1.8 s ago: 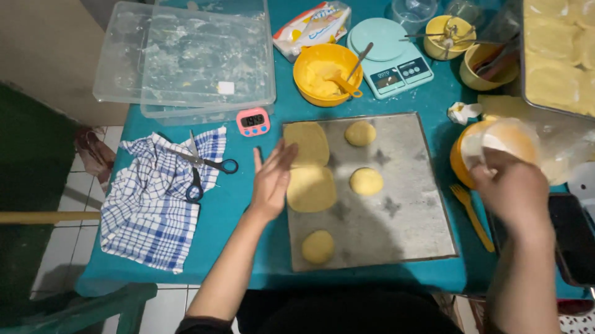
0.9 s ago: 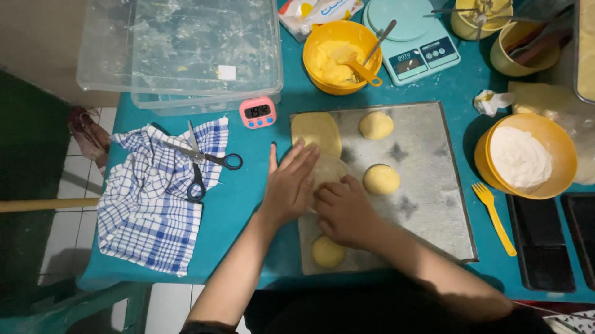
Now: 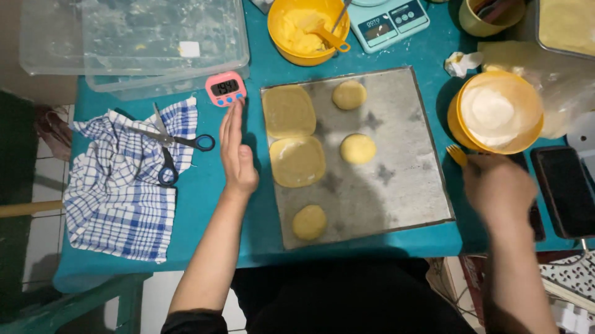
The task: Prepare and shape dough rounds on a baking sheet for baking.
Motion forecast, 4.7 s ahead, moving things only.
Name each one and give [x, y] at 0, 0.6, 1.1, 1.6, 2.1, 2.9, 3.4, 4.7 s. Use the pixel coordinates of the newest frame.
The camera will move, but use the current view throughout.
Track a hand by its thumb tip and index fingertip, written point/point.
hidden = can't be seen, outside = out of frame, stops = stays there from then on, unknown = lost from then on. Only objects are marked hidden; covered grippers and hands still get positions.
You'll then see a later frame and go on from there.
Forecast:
yellow plastic fork: [461, 160] [300, 163] [299, 176] [306, 161] [304, 151] [320, 160] [302, 165] [450, 189]
left hand: [245, 146]/[238, 103] [252, 148]/[260, 122] [257, 144]/[267, 129] [258, 141]/[268, 131] [260, 140]/[269, 131] [261, 140]/[269, 133] [262, 141]/[270, 135] [261, 140]/[273, 138]
right hand: [469, 162]/[475, 162] [298, 173]/[293, 153] [294, 180]/[290, 165] [297, 171]/[295, 157] [297, 156]/[295, 144] [312, 167]/[309, 154] [301, 168]/[297, 156] [327, 248]/[315, 210]

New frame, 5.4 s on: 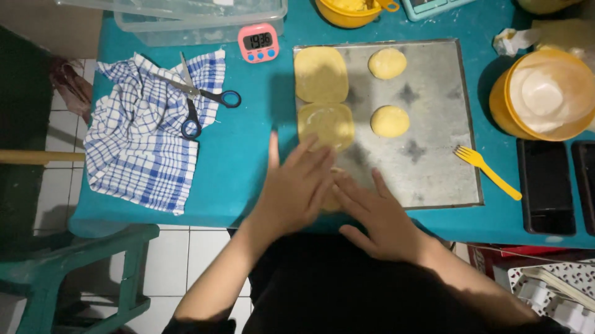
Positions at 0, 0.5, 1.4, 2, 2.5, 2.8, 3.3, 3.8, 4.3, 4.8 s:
yellow dough piece: [333, 193] [333, 187] [332, 176] [330, 175] [330, 181] [333, 180] [332, 185] [335, 185] [333, 184] [330, 183]
left hand: [329, 183]/[332, 154] [328, 226]/[329, 192] [324, 220]/[324, 181] [322, 233]/[321, 201] [322, 205]/[318, 168] [326, 232]/[331, 194] [328, 231]/[324, 193] [330, 210]/[317, 172] [318, 188]/[321, 159] [307, 191]/[316, 167]
right hand: [342, 230]/[335, 185] [336, 230]/[332, 188] [335, 225]/[330, 181] [321, 204]/[310, 172] [345, 205]/[341, 168] [357, 224]/[344, 194] [354, 220]/[347, 189] [338, 205]/[340, 168] [347, 187]/[336, 167] [351, 189]/[342, 158]

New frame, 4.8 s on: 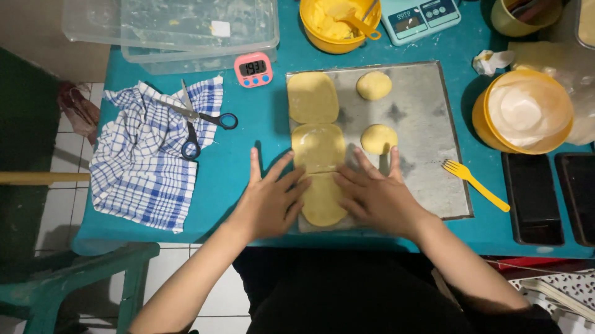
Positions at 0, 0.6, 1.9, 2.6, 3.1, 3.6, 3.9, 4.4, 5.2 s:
left hand: [300, 206]/[308, 183] [304, 247]/[307, 223] [333, 225]/[333, 190] [314, 216]/[307, 186] [304, 180]/[303, 177] [314, 178]/[313, 174] [306, 217]/[306, 204] [312, 248]/[309, 231] [313, 243]/[307, 232]
right hand: [342, 204]/[334, 174] [328, 232]/[306, 207] [356, 234]/[343, 205] [344, 211]/[338, 188] [341, 179]/[341, 173] [324, 180]/[323, 173] [351, 216]/[344, 203] [349, 245]/[329, 228] [321, 216]/[306, 194]

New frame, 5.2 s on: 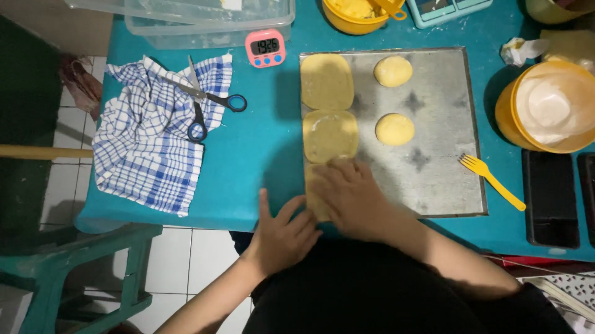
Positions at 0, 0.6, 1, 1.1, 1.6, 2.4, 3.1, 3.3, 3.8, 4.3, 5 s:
left hand: [317, 233]/[312, 222] [317, 225]/[317, 219] [329, 235]/[316, 189] [333, 236]/[314, 187] [360, 253]/[352, 197] [366, 253]/[365, 211] unknown
right hand: [327, 207]/[312, 183] [369, 233]/[342, 213] [359, 213]/[351, 181] [350, 216]/[349, 180] [383, 190]/[371, 158] [373, 192]/[358, 168] [403, 195]/[393, 166] [401, 206]/[393, 178] [429, 199]/[439, 203] [347, 231]/[354, 247] [427, 246]/[376, 221]

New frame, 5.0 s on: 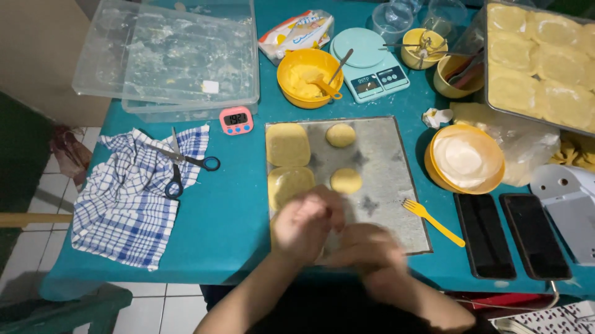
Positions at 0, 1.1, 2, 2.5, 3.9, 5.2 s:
clear plastic bowl: [467, 159] [467, 159] [467, 159] [467, 159] [467, 159] [301, 232]
yellow dough piece: [290, 236] [290, 236] [294, 237] [296, 236] stops
left hand: [310, 200]/[337, 215] [259, 252]/[247, 252] [284, 281]/[282, 252] [281, 283]/[278, 267] [322, 286]/[308, 234] [285, 225]/[298, 202]
right hand: [371, 270]/[333, 257] [356, 252]/[352, 249] [293, 276]/[289, 239] [277, 260]/[276, 224] [414, 179]/[425, 155] [306, 274]/[292, 260]

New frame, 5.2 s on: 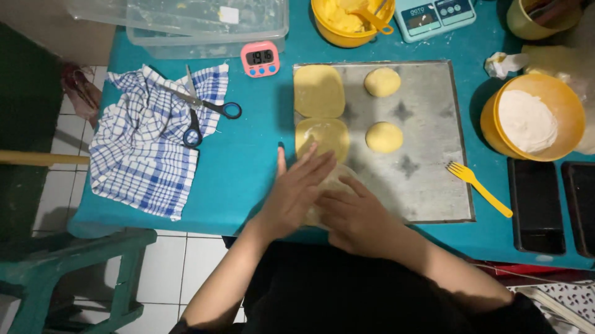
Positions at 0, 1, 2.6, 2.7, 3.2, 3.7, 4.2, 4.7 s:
clear plastic bowl: [333, 193] hidden [546, 112] stops
yellow plastic fork: [480, 188] [480, 188] [480, 188] [496, 175] [370, 184] [324, 200] [336, 207] [323, 188]
left hand: [317, 186]/[332, 159] [319, 114]/[325, 84] [319, 112]/[324, 87] [320, 115]/[326, 91] [319, 108]/[325, 93] [322, 107]/[325, 94] [324, 107]/[326, 97] [325, 109]/[328, 99]

